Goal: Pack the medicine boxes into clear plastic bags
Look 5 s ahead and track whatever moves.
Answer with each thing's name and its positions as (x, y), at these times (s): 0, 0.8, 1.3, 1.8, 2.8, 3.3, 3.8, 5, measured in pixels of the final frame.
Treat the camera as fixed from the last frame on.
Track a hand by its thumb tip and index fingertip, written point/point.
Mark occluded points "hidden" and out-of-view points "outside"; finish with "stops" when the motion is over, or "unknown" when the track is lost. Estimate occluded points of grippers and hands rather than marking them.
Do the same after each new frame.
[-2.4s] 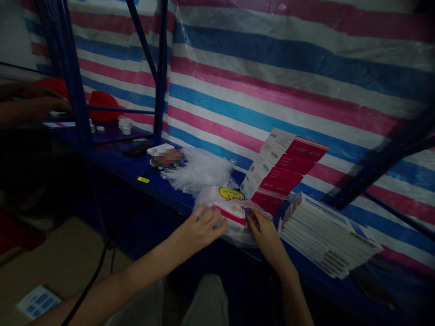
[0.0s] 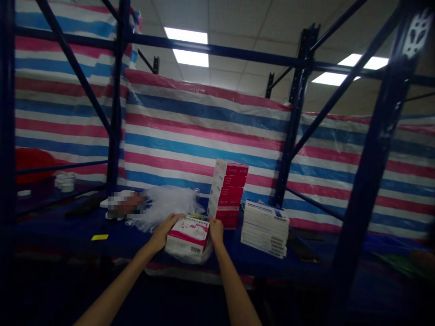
pink and white medicine box: (188, 235) (188, 235) (188, 235) (191, 237) (227, 154) (232, 155) hidden (232, 156)
smiley-face plastic bag: (189, 251) (187, 252) (188, 251) (193, 252) (198, 237) (199, 234) (200, 235) (187, 231)
left hand: (179, 229)/(185, 217) (179, 229)/(181, 221) (182, 228)/(181, 218) (180, 227)/(181, 218) (233, 155)/(227, 144) (230, 162)/(225, 158) (232, 180)/(221, 167) (192, 225)/(190, 196)
right hand: (210, 216)/(206, 224) (208, 232)/(205, 224) (192, 234)/(192, 218) (182, 244)/(187, 212) unknown

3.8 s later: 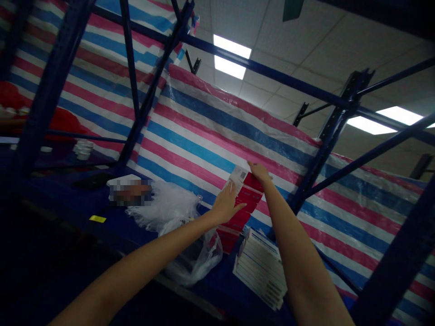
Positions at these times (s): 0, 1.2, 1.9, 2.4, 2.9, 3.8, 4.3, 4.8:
smiley-face plastic bag: (196, 254) (186, 246) (176, 248) (200, 247) (201, 257) (181, 238) (182, 255) (177, 250)
left hand: (245, 205)/(235, 186) (194, 245)/(198, 209) (159, 183)/(169, 178) (185, 278)/(194, 247) (199, 274)/(206, 254) (153, 197)/(153, 180) (119, 263)/(123, 265) (120, 240)/(119, 245)

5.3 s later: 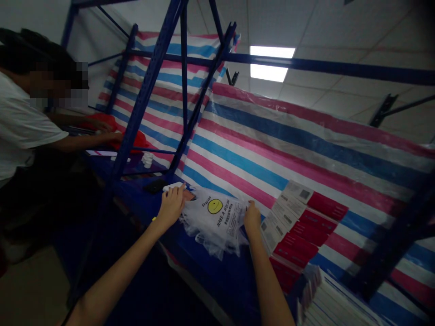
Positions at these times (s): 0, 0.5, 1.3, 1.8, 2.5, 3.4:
smiley-face plastic bag: (216, 213) (222, 222) (214, 224) stops
left hand: (189, 197)/(187, 184) (219, 244)/(222, 221) (212, 226)/(210, 209) (207, 223)/(205, 215) (201, 221)/(200, 217) (202, 218)/(200, 216)
right hand: (249, 210)/(249, 202) (225, 220)/(223, 211) (219, 224)/(222, 217) (223, 227)/(226, 220) stops

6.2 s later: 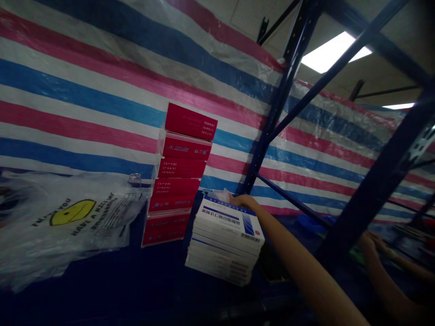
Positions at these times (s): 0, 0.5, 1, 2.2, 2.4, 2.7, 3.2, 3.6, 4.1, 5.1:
clear plastic bag: hidden (231, 191) (275, 151) (85, 256) (69, 272) (63, 269) (62, 287) (45, 290) (46, 291) (68, 263)
bundle of thin white medicine boxes: hidden (231, 194) (283, 162) (94, 260) (79, 274) (79, 273) (78, 277) stops

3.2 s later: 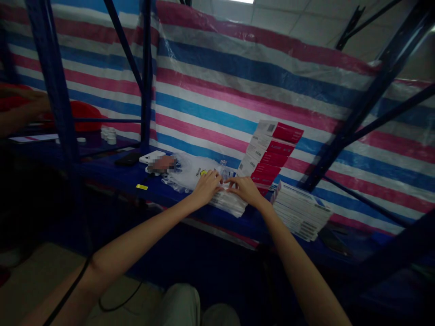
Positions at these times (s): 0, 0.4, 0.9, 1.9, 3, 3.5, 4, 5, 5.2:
left hand: (224, 187)/(222, 182) (219, 182)/(214, 179) (216, 185)/(214, 182) (203, 175)/(203, 175) (198, 189)/(202, 179) (231, 225)/(236, 222) unknown
right hand: (227, 188)/(225, 182) (233, 184)/(234, 175) (224, 184)/(222, 179) (254, 181)/(254, 174) (229, 207)/(218, 200) (224, 218)/(216, 214) (240, 207)/(239, 208) (248, 194)/(248, 189) (249, 195)/(247, 192)

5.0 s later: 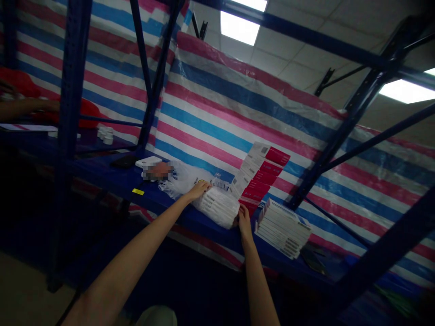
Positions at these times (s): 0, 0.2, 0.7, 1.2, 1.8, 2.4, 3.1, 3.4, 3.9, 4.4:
clear plastic bag: (217, 209) (217, 211) (214, 215) (213, 217) (213, 227) (214, 230) (209, 223) (201, 213) (207, 215) (199, 209)
bundle of thin white medicine boxes: (220, 206) (220, 206) (220, 206) (220, 206) (220, 206) (215, 214) (215, 208) (235, 187) (309, 203) (291, 205)
left hand: (210, 184)/(212, 188) (210, 187)/(214, 188) (208, 189)/(209, 193) (202, 194)/(204, 192) (200, 204)/(204, 197) (197, 208)/(201, 192) (195, 207)/(195, 207) (190, 197)/(188, 198) (213, 240)/(219, 221) (207, 217)/(207, 210)
right hand: (239, 209)/(239, 204) (239, 210)/(238, 207) (236, 212)/(234, 208) (235, 207)/(232, 211) (236, 232)/(236, 220) (221, 218)/(227, 194) (212, 212)/(218, 190) (236, 191)/(249, 174) (303, 205)/(303, 186) (288, 201)/(286, 186)

